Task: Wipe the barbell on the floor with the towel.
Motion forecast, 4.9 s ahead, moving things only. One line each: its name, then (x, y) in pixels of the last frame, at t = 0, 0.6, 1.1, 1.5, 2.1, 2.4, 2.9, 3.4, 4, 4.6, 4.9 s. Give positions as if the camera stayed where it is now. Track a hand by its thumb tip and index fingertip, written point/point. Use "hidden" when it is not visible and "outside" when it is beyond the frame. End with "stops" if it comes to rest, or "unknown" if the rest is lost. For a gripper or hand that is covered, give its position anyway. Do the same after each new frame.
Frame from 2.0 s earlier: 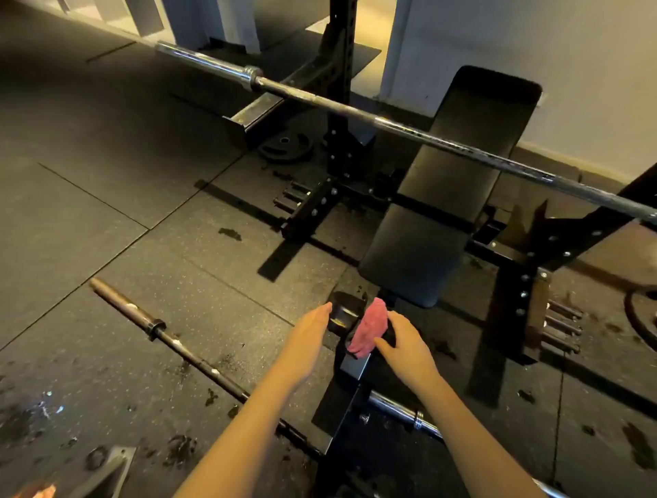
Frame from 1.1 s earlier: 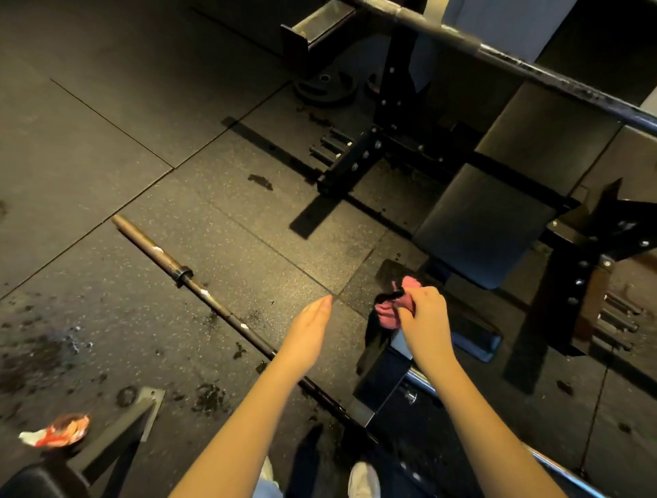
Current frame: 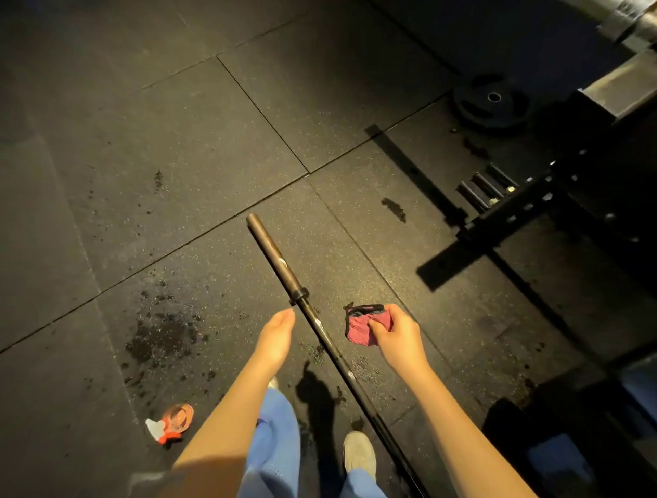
pink towel with black trim: (365, 324) (292, 240) (288, 242) (279, 260) (290, 266) (288, 260) (288, 267) (290, 266) (277, 257) (283, 271) (281, 260)
dark barbell with bronze sleeve: (337, 359) (337, 359) (337, 359) (337, 359) (299, 294) (297, 292) (298, 292) (297, 290) (295, 287) stops
left hand: (291, 312)/(293, 312) (248, 229)/(253, 232) (262, 228)/(265, 230) (266, 238)/(269, 238) (268, 259)/(279, 248) (271, 257)/(279, 248) (270, 256)/(278, 248) (268, 251)/(276, 243) (267, 254)/(275, 245) (264, 245)/(273, 239) (266, 244)/(275, 237)
right hand: (375, 322)/(375, 319) (297, 240)/(297, 240) (293, 244)/(295, 242) (282, 263)/(279, 264) (281, 262)/(286, 269) (281, 259)/(292, 260) (285, 265)/(291, 267) (284, 266)/(293, 266) (269, 260)/(281, 255) (277, 272)/(289, 268) (275, 263)/(285, 258)

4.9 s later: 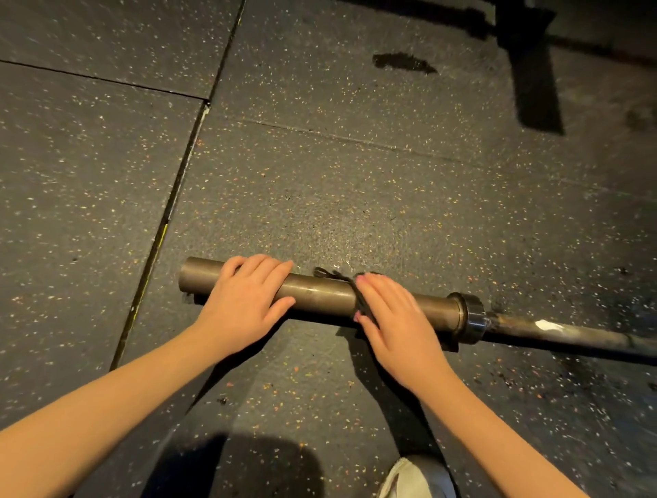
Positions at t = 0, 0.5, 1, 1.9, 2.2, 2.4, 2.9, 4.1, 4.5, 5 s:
pink towel with black trim: (362, 296) (400, 296) (377, 289) (316, 308) (259, 303) (276, 301) (212, 289) (305, 287) (323, 269) (420, 266)
dark barbell with bronze sleeve: (436, 313) (454, 313) (441, 310) (409, 322) (389, 325) (383, 323) (359, 317) (391, 303) (407, 286) (398, 268)
left hand: (291, 297)/(283, 269) (299, 294)/(281, 271) (268, 270)/(255, 257) (224, 299)/(225, 275) (191, 292)/(203, 272) (178, 288)/(194, 264) (141, 295)/(144, 266) (221, 275)/(208, 260) (259, 257)/(242, 246) (271, 233)/(254, 236)
right hand: (361, 315)/(362, 284) (398, 313)/(399, 287) (373, 301)/(377, 278) (309, 325)/(311, 287) (261, 328)/(260, 285) (278, 327)/(276, 283) (220, 316)/(212, 270) (312, 313)/(307, 274) (324, 290)/(326, 255) (413, 286)/(422, 256)

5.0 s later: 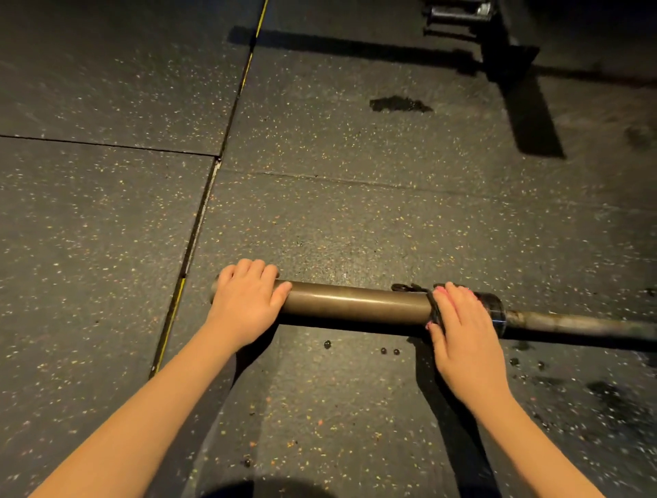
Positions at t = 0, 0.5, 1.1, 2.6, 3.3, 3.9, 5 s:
pink towel with black trim: (438, 305) (443, 281) (352, 263) (256, 254) (345, 272) (363, 271) (386, 263)
dark barbell with bronze sleeve: (416, 308) (419, 291) (432, 275) (380, 269) (408, 280) (438, 290) (449, 271)
left hand: (286, 282)/(269, 284) (291, 254)/(267, 258) (271, 236)/(262, 232) (206, 238)/(222, 232) (240, 263)/(237, 257) (289, 279)/(278, 268) (295, 253)/(276, 251)
right hand: (433, 326)/(439, 294) (428, 307)/(436, 276) (354, 286)/(354, 253) (259, 290)/(255, 243) (350, 294)/(344, 259) (358, 302)/(363, 268) (383, 288)/(389, 248)

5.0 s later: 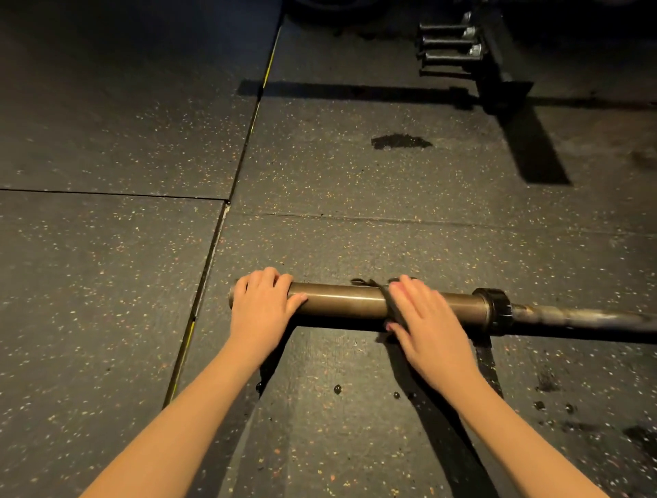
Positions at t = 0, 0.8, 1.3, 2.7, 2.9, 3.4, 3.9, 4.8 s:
pink towel with black trim: (394, 301) (410, 308) (441, 328) (512, 356) (492, 333) (429, 293) (446, 316) (529, 332)
dark barbell with bronze sleeve: (460, 309) (472, 318) (508, 340) (469, 350) (457, 341) (484, 322) (495, 321) (499, 331)
left hand: (302, 294)/(284, 291) (303, 302)/(295, 286) (366, 330)/(358, 299) (393, 358)/(401, 322) (392, 344)/(395, 316) (390, 304)/(384, 290) (389, 305)/(387, 289) (471, 316)/(464, 293)
right hand: (392, 327)/(396, 286) (418, 333)/(414, 297) (461, 359)/(446, 320) (526, 331)/(521, 314) (503, 312)/(505, 293) (428, 316)/(425, 290) (461, 352)/(445, 314) (539, 328)/(535, 321)

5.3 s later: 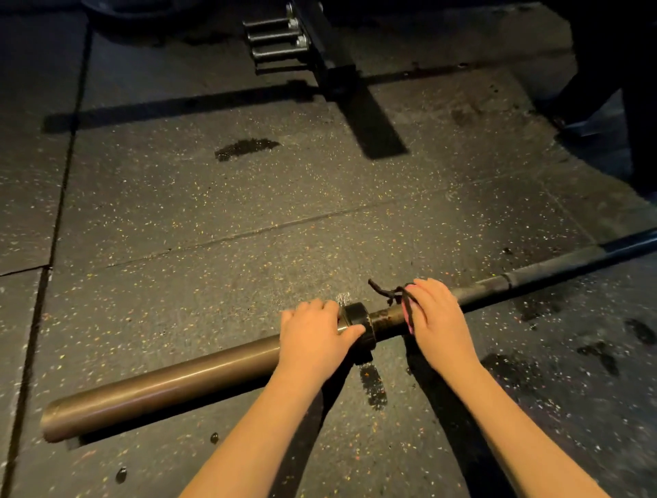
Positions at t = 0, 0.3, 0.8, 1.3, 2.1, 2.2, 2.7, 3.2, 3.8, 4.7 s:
pink towel with black trim: (409, 308) (412, 326) (441, 326) (412, 356) (423, 382) (418, 391) (426, 398) (464, 365) (430, 398) (478, 374)
dark barbell with bronze sleeve: (378, 325) (385, 335) (400, 351) (397, 368) (403, 379) (401, 383) (407, 396) (424, 389) (410, 398) (443, 388)
left hand: (362, 319)/(335, 317) (377, 336)/(351, 309) (394, 371)/(375, 334) (405, 380)/(377, 342) (402, 408)/(377, 356) (402, 408)/(378, 359) (402, 454)/(380, 403) (419, 408)/(391, 365) (413, 456)/(381, 401) (425, 429)/(407, 410)
right hand: (411, 300)/(407, 295) (417, 320)/(410, 308) (449, 318)/(441, 320) (418, 355)/(411, 346) (425, 382)/(420, 363) (418, 394)/(411, 369) (429, 388)/(420, 373) (472, 350)/(465, 352) (429, 388)/(423, 382) (493, 361)/(484, 363)

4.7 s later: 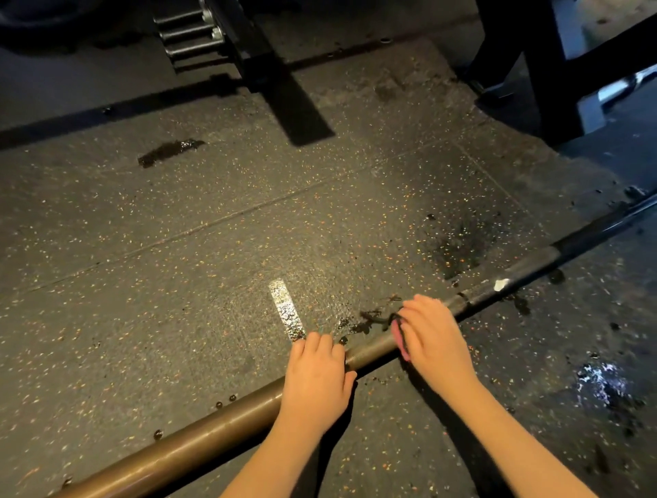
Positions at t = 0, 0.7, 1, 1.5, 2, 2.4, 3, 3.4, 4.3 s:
pink towel with black trim: (399, 335) (404, 325) (462, 314) (444, 326) (406, 355) (407, 352) (427, 314) (447, 304) (442, 293)
dark barbell with bronze sleeve: (370, 352) (389, 352) (415, 349) (418, 360) (462, 332) (457, 315) (405, 323) (425, 313) (424, 318)
left hand: (355, 392)/(337, 378) (375, 391)/(357, 373) (393, 376)/(368, 365) (390, 400)/(374, 384) (389, 403)/(373, 382) (393, 365)/(364, 359) (382, 346)/(386, 311) (401, 339)/(415, 305) (379, 337)/(407, 311)
right hand: (409, 321)/(406, 324) (410, 331)/(403, 325) (470, 306)/(464, 308) (443, 325)/(435, 323) (409, 349)/(406, 353) (410, 330)/(405, 330) (428, 302)/(426, 300) (450, 294)/(445, 290) (444, 299)/(443, 289)

